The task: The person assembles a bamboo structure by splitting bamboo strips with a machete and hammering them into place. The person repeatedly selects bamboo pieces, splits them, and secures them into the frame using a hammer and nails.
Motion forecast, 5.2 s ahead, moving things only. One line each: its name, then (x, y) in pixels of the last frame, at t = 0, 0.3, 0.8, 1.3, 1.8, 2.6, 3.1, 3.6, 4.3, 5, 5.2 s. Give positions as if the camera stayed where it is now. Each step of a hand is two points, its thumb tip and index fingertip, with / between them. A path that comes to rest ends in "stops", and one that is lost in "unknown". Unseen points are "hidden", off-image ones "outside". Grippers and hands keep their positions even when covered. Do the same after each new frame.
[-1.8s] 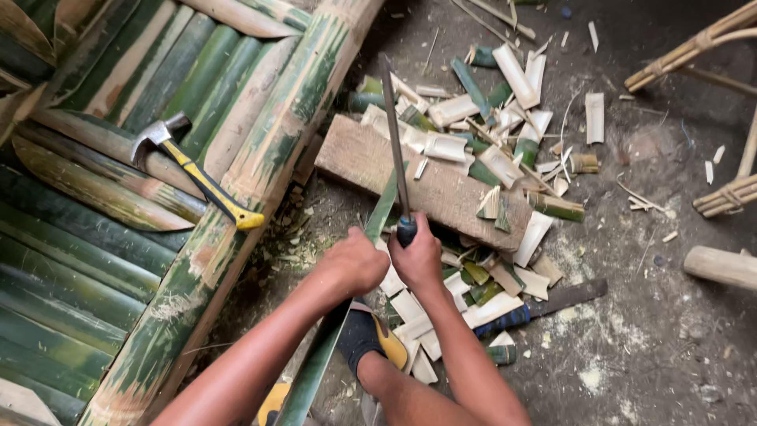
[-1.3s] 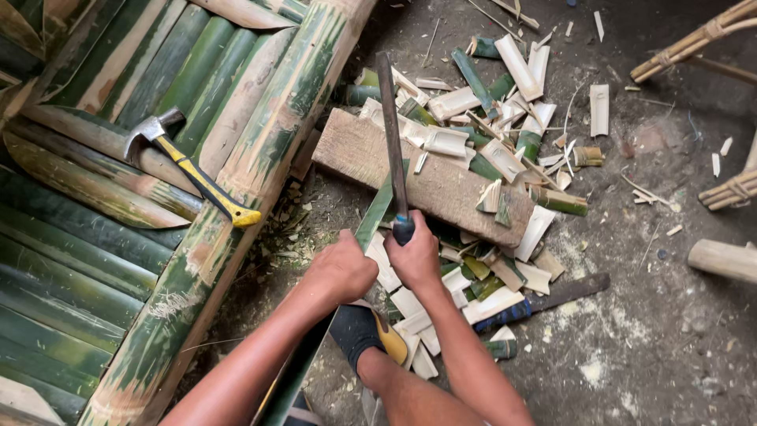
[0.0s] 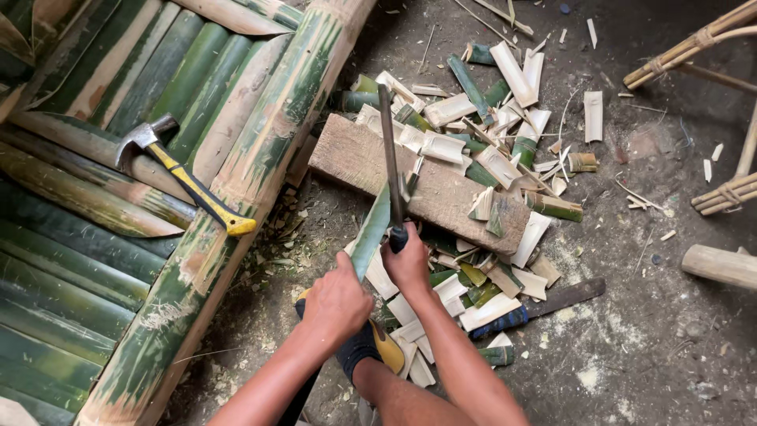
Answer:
machete with blue-banded handle: (392, 169) (494, 156) (413, 195) (398, 184) (379, 222) (396, 201) (176, 283) (155, 321) (164, 324) (93, 399) outside
green bamboo strip with tapered end: (343, 290) (342, 285) (345, 281) (346, 288) (207, 288) (115, 279) outside outside outside outside outside
left hand: (355, 290)/(342, 272) (352, 284)/(341, 270) (351, 290)/(340, 274) (347, 297)/(332, 264) (286, 249)/(288, 241) (239, 233)/(216, 219) outside outside outside outside outside
right hand: (386, 240)/(395, 228) (405, 251)/(416, 243) (393, 240)/(402, 237) (388, 250)/(400, 243) (390, 271)/(397, 273) (397, 232)/(403, 242) (228, 303)/(253, 287) (184, 348)/(205, 321) (181, 351)/(207, 343) outside/(129, 398) outside

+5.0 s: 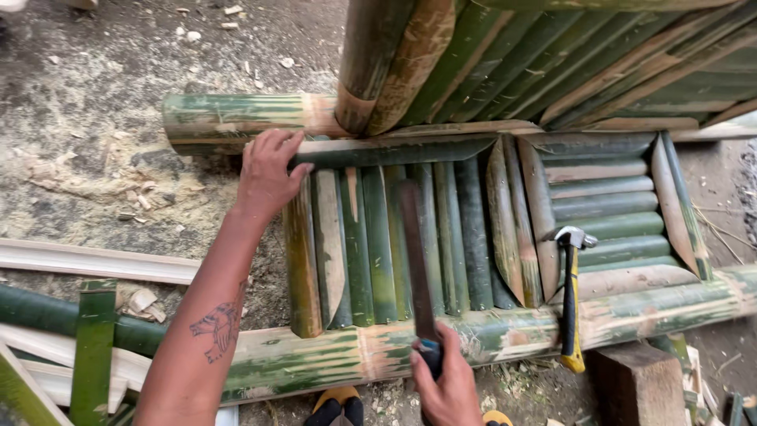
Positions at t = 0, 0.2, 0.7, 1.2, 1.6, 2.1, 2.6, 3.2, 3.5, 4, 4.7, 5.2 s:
machete with blue-banded handle: (421, 296) (372, 265) (385, 240) (384, 237) (364, 240) (322, 221) (320, 223) (317, 223) (318, 229) (314, 226) (313, 223) (309, 223)
left hand: (312, 166)/(302, 133) (311, 166)/(307, 140) (309, 168)/(310, 142) (315, 169)/(312, 141) (311, 170)/(312, 141) (311, 176)/(308, 145) (311, 176)/(309, 143) (305, 171)/(304, 140) (306, 172)/(306, 140) (293, 168)/(300, 140) (299, 169)/(301, 146) (301, 170)/(303, 144)
right hand: (417, 355)/(433, 323) (370, 333)/(394, 284) (381, 299)/(402, 246) (378, 301)/(403, 245) (358, 297)/(380, 239) (322, 280)/(341, 220) (320, 286)/(338, 223) (318, 285)/(335, 226) (313, 288)/(331, 229) (309, 285)/(328, 227) (308, 282)/(328, 223) (307, 276)/(328, 217)

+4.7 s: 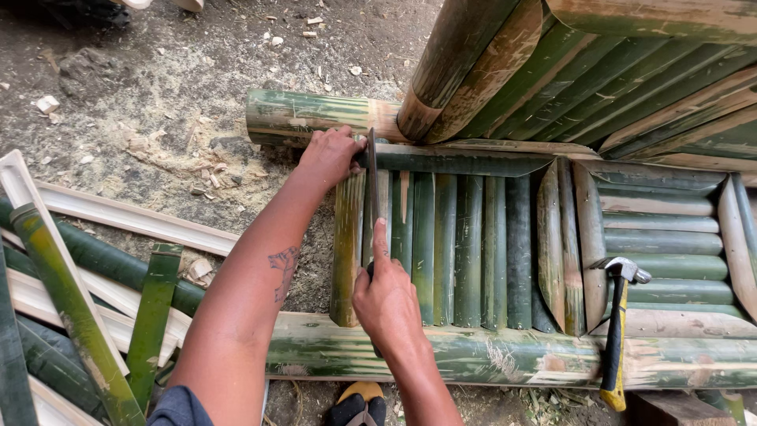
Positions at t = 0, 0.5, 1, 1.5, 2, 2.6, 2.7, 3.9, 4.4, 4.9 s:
machete with blue-banded handle: (375, 219) (371, 218) (375, 218) (374, 220) (387, 265) (593, 404) (603, 419) outside outside outside
green bamboo strip with tapered end: (431, 160) (428, 160) (430, 161) (429, 160) (434, 160) (441, 207) (440, 208) outside outside outside
left hand: (356, 169)/(360, 147) (358, 170)/(363, 146) (357, 168)/(365, 143) (357, 168)/(362, 145) (362, 170)/(367, 146) (374, 203)/(399, 199) (384, 217)/(427, 219) outside/(615, 422) outside outside
right hand: (365, 274)/(388, 220) (365, 268)/(389, 215) (367, 268)/(393, 216) (363, 273)/(390, 218) (379, 339)/(406, 279) outside/(618, 408) outside/(630, 424) outside outside outside

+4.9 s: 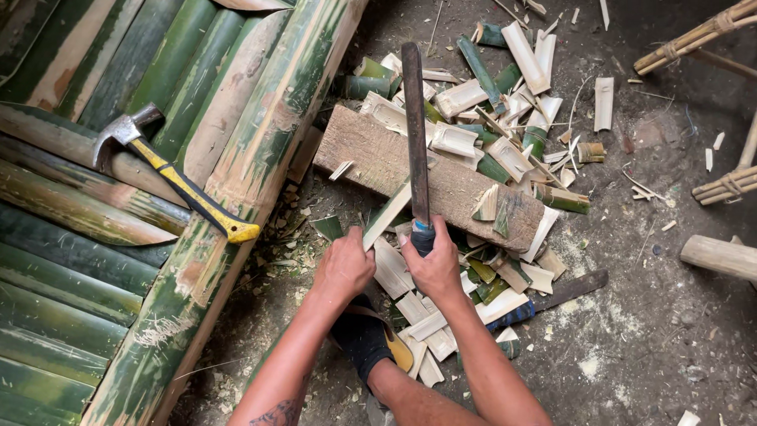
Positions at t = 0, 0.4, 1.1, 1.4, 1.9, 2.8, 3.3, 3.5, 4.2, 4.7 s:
machete with blue-banded handle: (418, 160) (424, 151) (401, 159) (465, 158) (455, 173) (415, 156) (453, 148) (428, 144) (402, 148) (394, 146)
green bamboo strip with tapered end: (349, 254) (358, 259) (356, 272) (353, 276) (355, 250) (310, 225) (282, 185) (272, 153) (256, 130) (247, 126)
left hand: (367, 249)/(357, 237) (368, 250)/(362, 238) (363, 274)/(352, 268) (369, 273)/(356, 255) (359, 254)/(356, 237) (330, 247)/(307, 228) (257, 215)/(238, 216) (264, 162)/(221, 165) (257, 123)/(232, 137) (257, 119)/(228, 137)
right hand: (403, 240)/(417, 228) (407, 235)/(422, 225) (404, 236)/(418, 227) (425, 235)/(436, 220) (414, 223)/(424, 216) (413, 228)/(421, 227) (443, 227)/(457, 206) (438, 227)/(456, 203) (426, 229)/(437, 212) (429, 231)/(441, 215)

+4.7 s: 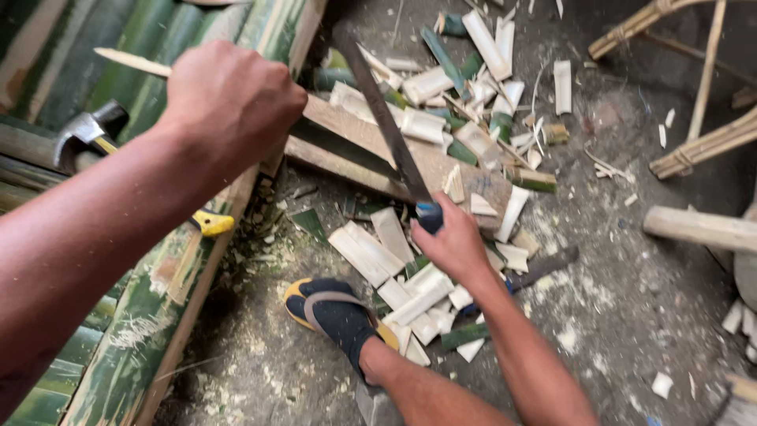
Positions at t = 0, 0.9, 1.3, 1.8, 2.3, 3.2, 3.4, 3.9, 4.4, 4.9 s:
machete with blue-banded handle: (390, 136) (392, 128) (396, 138) (401, 134) (433, 202) (411, 241) (420, 244) (406, 215) hidden hidden
green bamboo strip with tapered end: (254, 109) (252, 100) (263, 98) (253, 98) (257, 187) (298, 290) (296, 293) (163, 275) outside outside
left hand: (264, 103)/(236, 119) (262, 134)/(233, 109) (260, 132)/(230, 106) (251, 133)/(228, 102) (263, 215)/(228, 222) (291, 311)/(262, 331) (289, 313)/(272, 338) (238, 315)/(251, 340) outside outside
right hand: (421, 221)/(432, 206) (421, 208)/(430, 190) (413, 203)/(422, 190) (415, 210)/(428, 196) (424, 245)/(430, 238) (414, 280)/(413, 288) (418, 271)/(417, 281) (283, 312)/(265, 287) (85, 248)/(52, 214) (159, 294)/(127, 279)

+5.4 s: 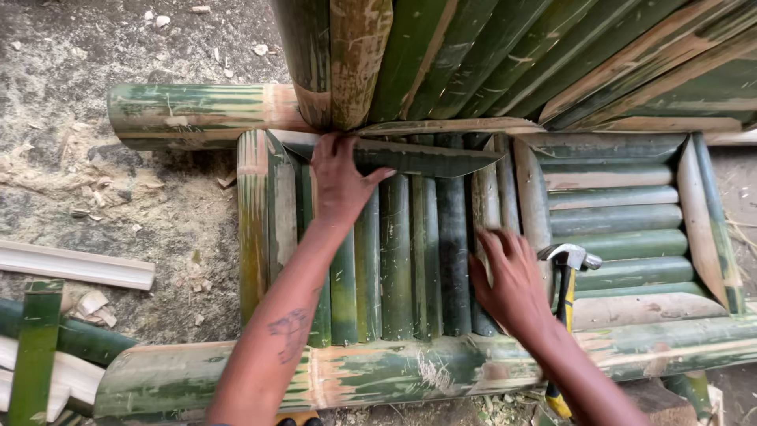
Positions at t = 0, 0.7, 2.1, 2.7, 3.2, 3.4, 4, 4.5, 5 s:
green bamboo strip with tapered end: (388, 156) (378, 155) (387, 153) (399, 154) (405, 158) (404, 156) (401, 156) (400, 163) (385, 160)
left hand: (386, 170)/(352, 136) (340, 167)/(326, 142) (336, 169)/(315, 146) (345, 171)/(329, 141) (351, 169)/(343, 142) (348, 172)/(342, 144) (358, 173)/(336, 142) (352, 173)/(324, 145) (288, 166)/(266, 139)
right hand: (474, 262)/(481, 230) (451, 175)/(456, 157) (431, 188)/(443, 150) (444, 183)/(451, 152) (451, 182)/(462, 150) (455, 181)/(463, 150) (453, 181)/(471, 146) (451, 188)/(470, 152) (437, 179)/(468, 148)

